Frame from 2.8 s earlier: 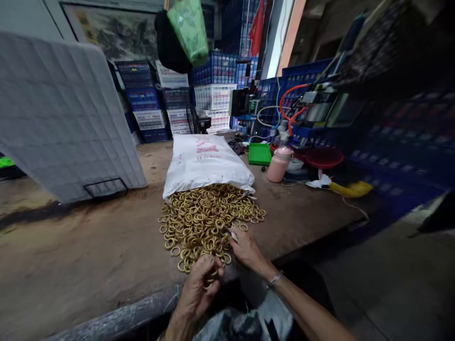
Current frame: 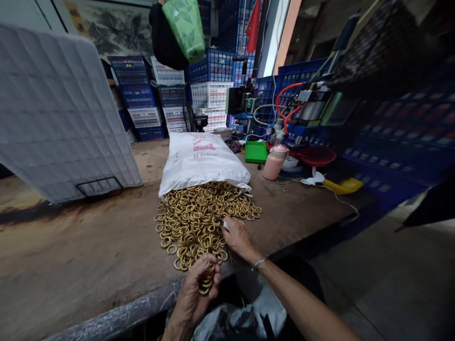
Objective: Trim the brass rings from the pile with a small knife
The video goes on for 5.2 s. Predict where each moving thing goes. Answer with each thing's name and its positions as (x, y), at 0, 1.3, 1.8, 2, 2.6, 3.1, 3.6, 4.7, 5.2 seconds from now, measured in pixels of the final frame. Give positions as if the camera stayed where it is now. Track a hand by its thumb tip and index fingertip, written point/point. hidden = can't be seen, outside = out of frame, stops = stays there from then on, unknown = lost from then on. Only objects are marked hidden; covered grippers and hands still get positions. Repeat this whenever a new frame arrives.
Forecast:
small knife with white handle: (225, 224) (229, 245) (223, 256) (225, 252) (220, 220) (228, 222) (225, 237) (221, 256) (220, 256)
left hand: (209, 260)/(214, 259) (217, 253)/(218, 264) (216, 253)/(214, 264) (218, 260)/(216, 272) (209, 258)/(214, 256) (207, 245)/(209, 250) (212, 252)/(216, 248) (210, 251)/(212, 263) (211, 253)/(211, 266)
right hand: (225, 228)/(224, 228) (220, 242)/(223, 254) (230, 265)/(219, 261) (233, 260)/(222, 253) (219, 222)/(217, 219) (221, 228)/(220, 231) (215, 252)/(216, 252) (222, 258)/(219, 263) (230, 261)/(219, 255)

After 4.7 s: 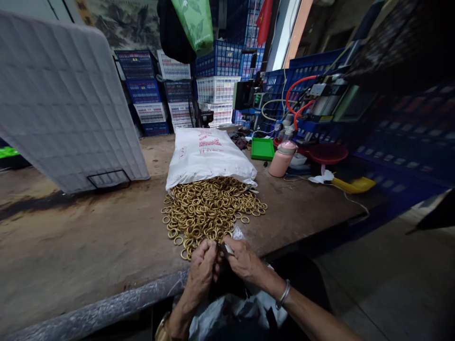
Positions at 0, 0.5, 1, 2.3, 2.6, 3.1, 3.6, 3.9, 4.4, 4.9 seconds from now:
small knife with white handle: (227, 248) (225, 249) (251, 217) (235, 250) (231, 252) (234, 246) (231, 256) (227, 256) (228, 242) (216, 236)
brass ring: hidden hidden hidden (230, 248) (221, 252) (225, 251) (224, 252) (222, 252) (226, 256) (210, 251)
left hand: (216, 242)/(218, 255) (218, 245)/(217, 257) (218, 284)/(218, 288) (214, 270)/(214, 267) (220, 252)/(222, 260) (225, 253)/(227, 266) (226, 251)/(225, 260) (227, 251)/(225, 259) (227, 257)/(230, 265) (210, 255)/(212, 253)
right hand: (227, 250)/(224, 255) (235, 254)/(225, 248) (249, 218)/(250, 219) (232, 252)/(228, 249) (226, 253)/(226, 253) (226, 247)/(230, 255) (235, 260)/(228, 259) (236, 260)/(227, 257) (236, 250)/(228, 246) (222, 240)/(216, 234)

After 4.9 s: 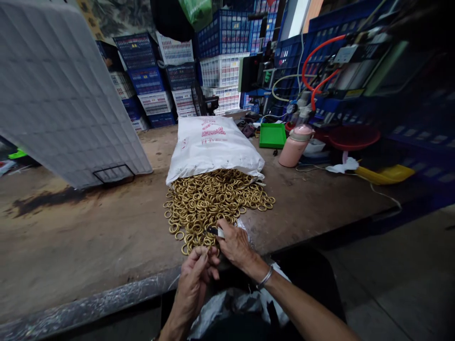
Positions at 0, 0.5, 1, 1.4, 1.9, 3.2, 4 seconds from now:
small knife with white handle: (217, 232) (214, 255) (208, 254) (221, 229) (216, 231) (228, 224) (224, 233)
brass ring: (208, 250) (205, 253) (199, 254) (204, 272) (195, 265) hidden hidden
left hand: (208, 254)/(211, 252) (209, 253)/(212, 253) (204, 257)/(208, 258) (204, 274)/(210, 278) (195, 262)/(198, 266) (217, 246)/(220, 239) (216, 241)/(216, 247)
right hand: (223, 236)/(217, 229) (225, 260)/(214, 255) (217, 253)/(213, 248) (232, 233)/(225, 231) (224, 234)/(219, 228) (217, 235)/(223, 240) (213, 232)/(221, 244)

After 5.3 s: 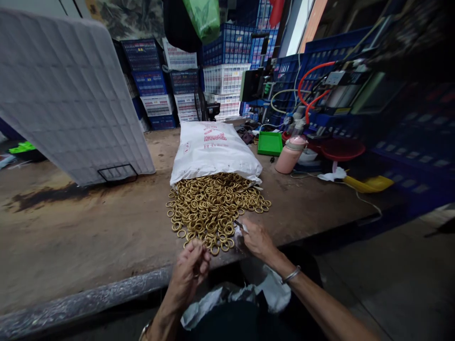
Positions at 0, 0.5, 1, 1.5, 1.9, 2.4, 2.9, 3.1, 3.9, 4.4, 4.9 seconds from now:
small knife with white handle: (242, 226) (223, 245) (237, 232) (235, 235) (234, 242) (233, 250) (225, 252) (236, 233) (238, 226) (243, 222) (241, 218)
handful of brass rings: hidden (198, 281) hidden hidden hidden hidden hidden hidden (214, 266) hidden hidden
brass ring: hidden hidden hidden (225, 250) (222, 246) (223, 250) (218, 250) (227, 261) hidden hidden hidden
left hand: (203, 245)/(205, 252) (203, 259)/(208, 255) (219, 250)/(218, 246) (226, 257)/(229, 256) (222, 249)/(225, 259) (221, 249)/(222, 260) (221, 250)/(221, 262) (226, 260)/(226, 268) (218, 245)/(221, 254) (231, 240)/(238, 241) (227, 225)/(227, 231)
right hand: (245, 232)/(240, 233) (232, 251)/(222, 242) (229, 235)/(230, 242) (225, 245)/(224, 246) (222, 244)/(224, 249) (228, 250)/(226, 255) (235, 260)/(225, 252) (244, 240)/(237, 237) (236, 227)/(235, 230) (234, 230)/(241, 237) (232, 219)/(232, 223)

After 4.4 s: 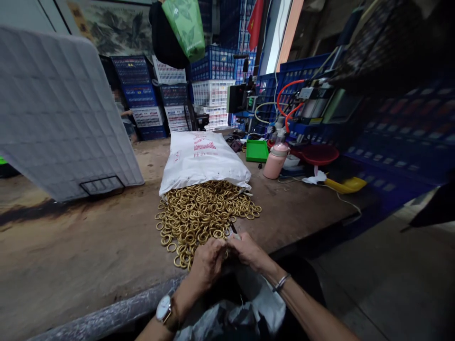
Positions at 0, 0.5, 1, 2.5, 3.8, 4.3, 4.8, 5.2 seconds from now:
small knife with white handle: (235, 230) (233, 225) (230, 229) (231, 230) hidden (262, 233) (241, 252) (230, 255)
brass ring: hidden hidden hidden hidden hidden (249, 237) (233, 249) (225, 251)
left hand: (224, 250)/(231, 251) (219, 234)/(220, 240) (219, 236)/(222, 247) (222, 237)/(221, 249) unknown
right hand: (226, 239)/(234, 245) (224, 227)/(224, 232) (220, 230)/(222, 238) (222, 236)/(220, 243) unknown

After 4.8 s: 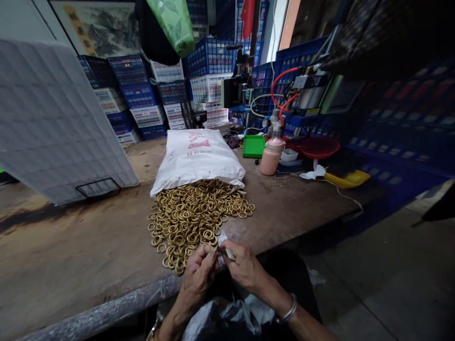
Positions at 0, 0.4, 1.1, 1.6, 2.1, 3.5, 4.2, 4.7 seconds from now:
small knife with white handle: (227, 253) (217, 256) (224, 241) (212, 232) (215, 240) (209, 248) (219, 225) (228, 228)
handful of brass rings: hidden hidden hidden (190, 279) hidden hidden (189, 269) hidden
brass ring: (216, 250) (209, 253) (213, 270) hidden hidden hidden hidden hidden
brass ring: hidden hidden hidden hidden (209, 241) (199, 246) hidden hidden
left hand: (216, 249)/(214, 262) (211, 252)/(210, 264) (209, 268)/(210, 282) (195, 255)/(201, 251) (195, 240)/(198, 240) (202, 248)/(201, 260) (194, 249)/(198, 247) (207, 243)/(208, 247)
right hand: (227, 256)/(222, 258) (230, 264)/(216, 256) (231, 249)/(223, 243) (213, 234)/(213, 232) (211, 242)/(207, 240) (219, 255)/(210, 250) (222, 228)/(220, 227) (222, 229)/(222, 232)

